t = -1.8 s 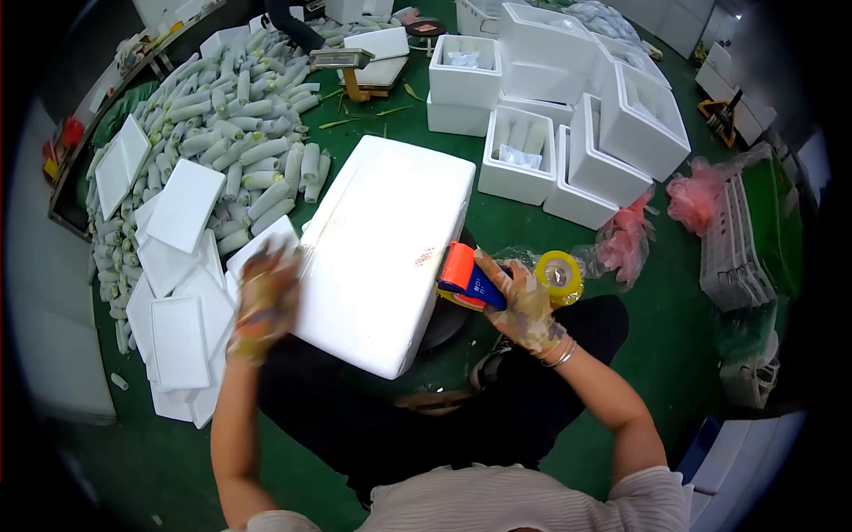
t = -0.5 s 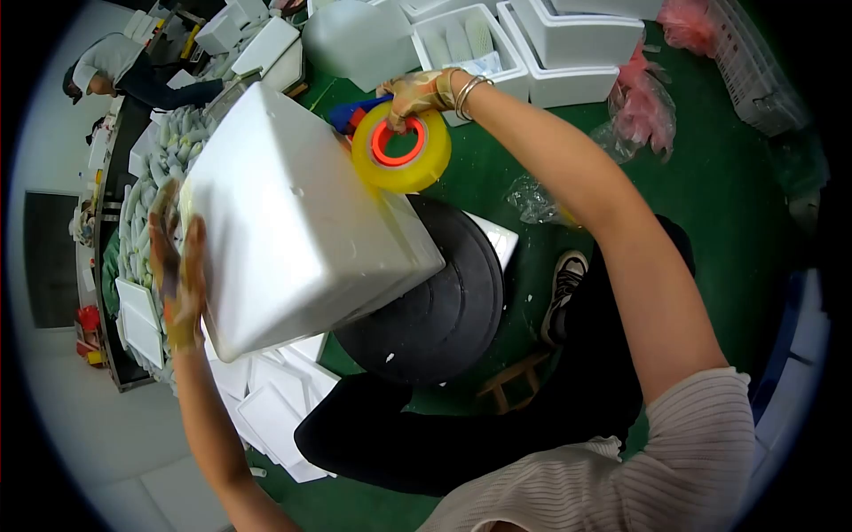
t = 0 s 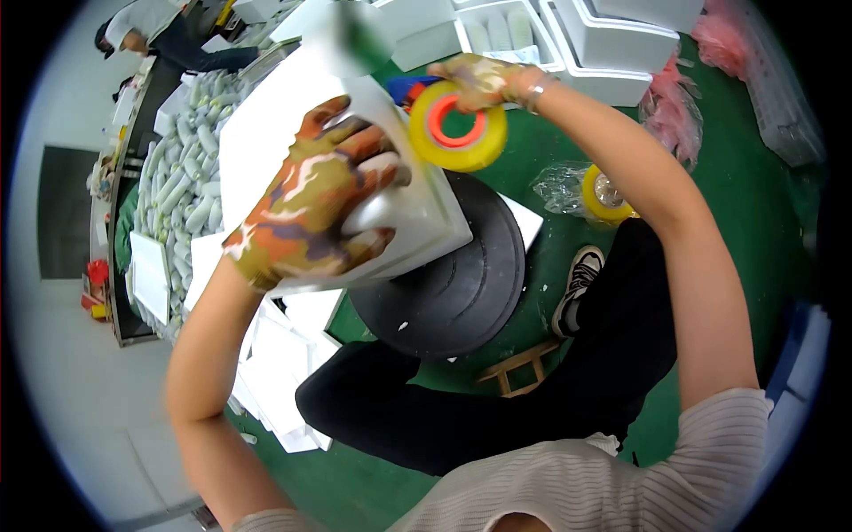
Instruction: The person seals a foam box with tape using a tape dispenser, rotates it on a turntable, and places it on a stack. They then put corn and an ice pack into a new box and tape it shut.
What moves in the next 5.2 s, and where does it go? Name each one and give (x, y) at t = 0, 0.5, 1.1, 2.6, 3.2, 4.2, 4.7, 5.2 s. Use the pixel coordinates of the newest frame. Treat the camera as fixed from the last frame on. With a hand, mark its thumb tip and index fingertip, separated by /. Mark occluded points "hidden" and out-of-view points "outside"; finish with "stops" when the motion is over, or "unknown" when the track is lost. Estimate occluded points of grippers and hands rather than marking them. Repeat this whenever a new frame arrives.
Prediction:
white foam box with taped lid: (339, 180) (319, 255) (348, 367) (403, 287) (386, 280) (363, 264) (341, 309) (332, 287)
tape dispenser with yellow roll: (450, 120) (526, 244) (508, 237) (653, 340) (520, 400) (439, 229) (409, 245) (473, 193)
left hand: (376, 232)/(398, 181) (299, 167)/(283, 142) (281, 252)/(264, 211) (287, 126)/(284, 132) (288, 126)/(283, 129) (388, 371)/(377, 348) (248, 325)/(251, 315) (271, 188)/(264, 166)
right hand: (464, 108)/(434, 79) (538, 212)/(510, 181) (516, 208)/(481, 184) (673, 302)/(662, 288) (507, 385)/(490, 374) (481, 210)/(416, 192) (432, 212)/(377, 134) (477, 187)/(473, 147)

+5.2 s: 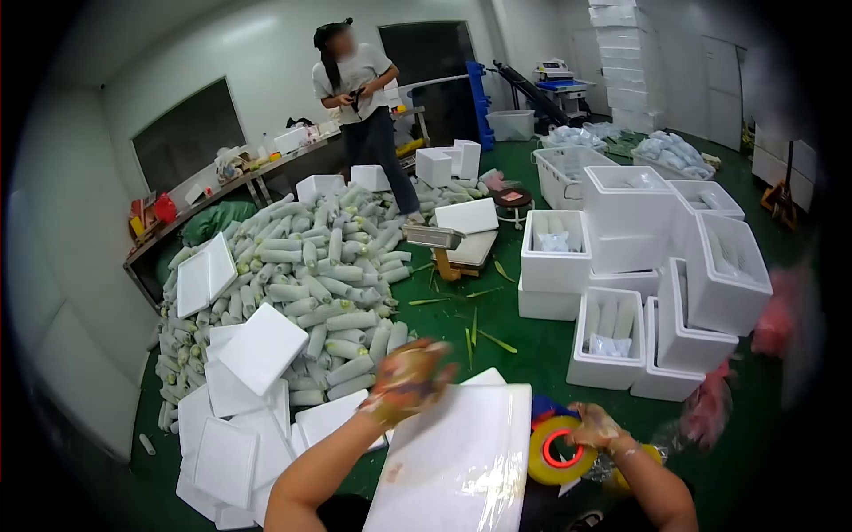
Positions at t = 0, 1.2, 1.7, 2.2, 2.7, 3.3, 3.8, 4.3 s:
white foam box with taped lid: (453, 463) (488, 474) (538, 500) (556, 527) (473, 452) (406, 456) (526, 487) (507, 482)
tape dispenser with yellow roll: (556, 443) (555, 435) (603, 492) outside (657, 494) (655, 478) (654, 530) outside
left hand: (458, 375)/(457, 353) outside outside (613, 500)/(607, 489) (535, 337)/(526, 329) (317, 370)/(311, 358) (561, 465)/(584, 441) (563, 444)/(573, 424)
right hand: (564, 440)/(571, 412) (565, 435)/(549, 403) (619, 476)/(601, 455) (649, 521)/(643, 502) (670, 483)/(668, 463) (665, 467)/(656, 447) (668, 518)/(665, 500) outside

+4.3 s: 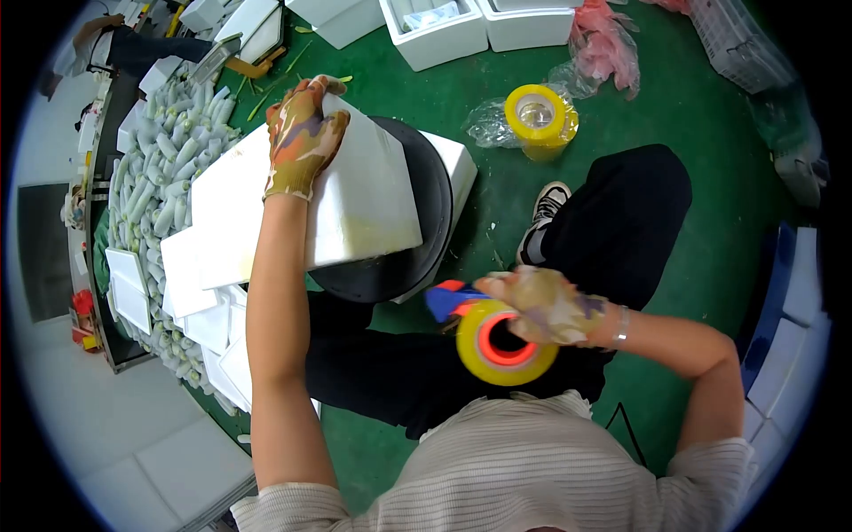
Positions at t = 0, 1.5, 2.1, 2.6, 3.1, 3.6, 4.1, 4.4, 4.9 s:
tape dispenser with yellow roll: (497, 334) hidden hidden hidden (717, 314) (534, 58) (489, 20) (490, 56) (471, 224)
white foam box with corn and ice pack: (434, 27) hidden hidden hidden hidden (425, 3) (420, 20) (381, 28) (296, 199)

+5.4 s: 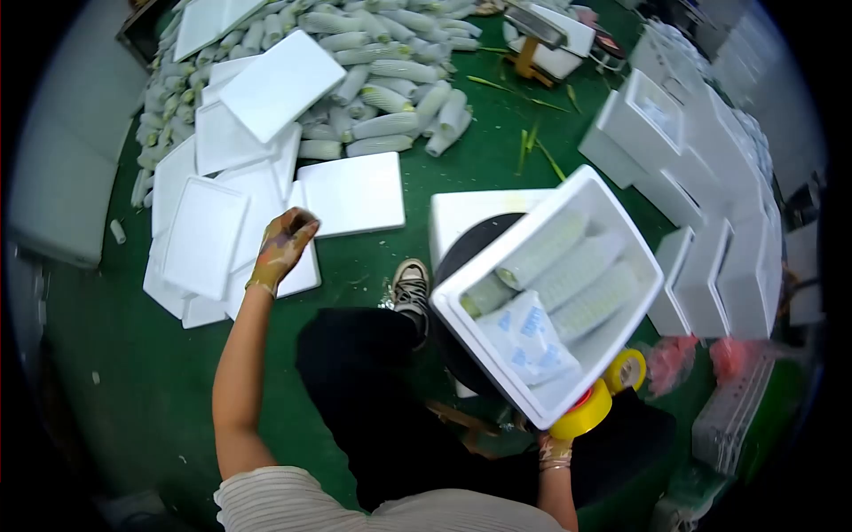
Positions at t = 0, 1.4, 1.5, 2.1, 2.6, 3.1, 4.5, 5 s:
tape dispenser with yellow roll: (582, 410) (624, 445) (622, 437) (684, 258) (659, 373) (684, 293) (667, 232) (673, 264)
white foam box with corn and ice pack: (546, 293) (649, 303) (645, 305) (601, 317) (623, 337) (608, 298) (638, 295) (617, 299)
white foam lid: (350, 194) (561, 249) (574, 254) (574, 259) (617, 295) (584, 283) (616, 285) (596, 288)
left hand: (320, 232)/(317, 231) (535, 145)/(526, 116) (576, 175)/(561, 138) (569, 173)/(554, 165) (622, 210)/(595, 170) (632, 197)/(619, 170) (651, 214)/(650, 180) (646, 212)/(635, 194)
right hand: (581, 398)/(568, 383) (625, 443)/(623, 429) (619, 437)/(621, 423) (691, 254)/(684, 236) (670, 373)/(658, 349) (690, 294)/(699, 279) (681, 234)/(676, 208) (686, 262)/(684, 230)

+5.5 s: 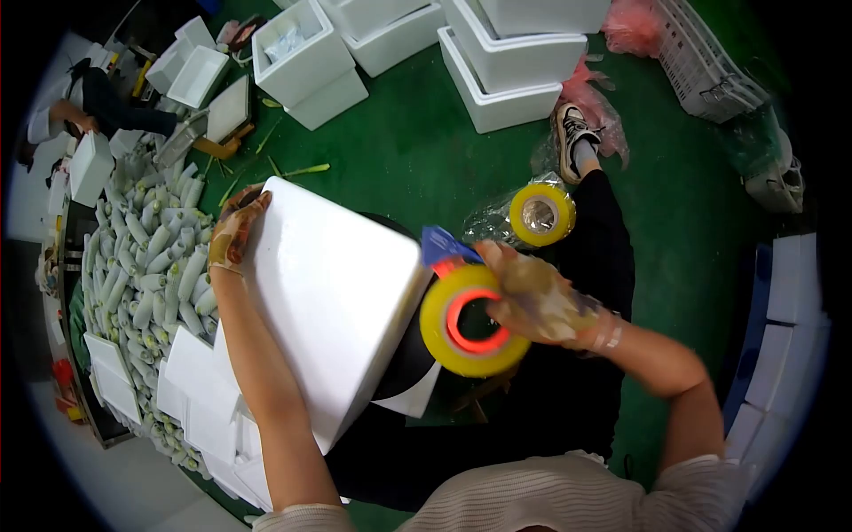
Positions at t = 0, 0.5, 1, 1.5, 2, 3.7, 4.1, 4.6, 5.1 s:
tape dispenser with yellow roll: (469, 310) (354, 186) (491, 262) (532, 283) (491, 221) (456, 367) (379, 256) (401, 187) (381, 181)
white foam box with corn and ice pack: (343, 317) (320, 318) (328, 343) (342, 333) (333, 327) (316, 331) (328, 305) (253, 311) (236, 325)
white foam lid: (333, 306) (292, 321) (311, 336) (322, 329) (302, 334) (309, 325) (322, 302) (312, 219) (170, 273)
left hand: (265, 200)/(260, 186) (398, 430)/(387, 366) (418, 367)/(373, 305) (384, 186)/(333, 150) (348, 299)/(314, 253) (286, 425)/(255, 410) (356, 403)/(351, 391) (193, 394)/(208, 403) (325, 299)/(309, 226)
right hand: (497, 295)/(482, 243) (365, 167)/(340, 137) (506, 235)/(450, 211) (560, 257)/(539, 243) (507, 189)/(473, 170) (499, 350)/(457, 334) (418, 238)/(367, 229) (393, 175)/(371, 138) (385, 169)/(353, 150)

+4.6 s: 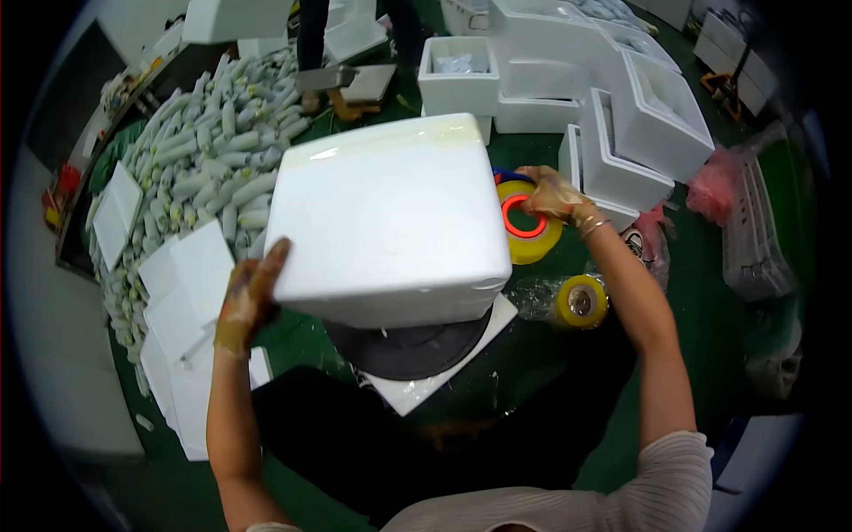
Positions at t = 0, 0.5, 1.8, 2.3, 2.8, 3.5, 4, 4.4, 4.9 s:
tape dispenser with yellow roll: (524, 217) (509, 206) (577, 447) (556, 418) (496, 491) (541, 411) (492, 246) (502, 215) (498, 223)
white foam box with corn and ice pack: (393, 226) (427, 214) (351, 272) (443, 330) (471, 333) (366, 282) (360, 247) (389, 273) (424, 240)
white foam lid: (490, 193) (406, 146) hidden hidden hidden (404, 371) (435, 269) (453, 279) (433, 228)
left hand: (287, 251)/(268, 275) (504, 234)/(508, 191) (235, 189)/(209, 201) (433, 361)/(429, 298) (472, 337)/(468, 285) (308, 386)/(256, 331) (296, 309)/(281, 293) (337, 181)/(314, 185) (467, 153)/(471, 159)
right hand: (528, 205)/(521, 174) (519, 200)/(499, 175) (599, 436)/(595, 408) (577, 419)/(581, 390) (514, 483)/(516, 455) (581, 412)/(580, 369) (523, 253)/(517, 204) (513, 209)/(506, 187) (512, 214)/(507, 198)

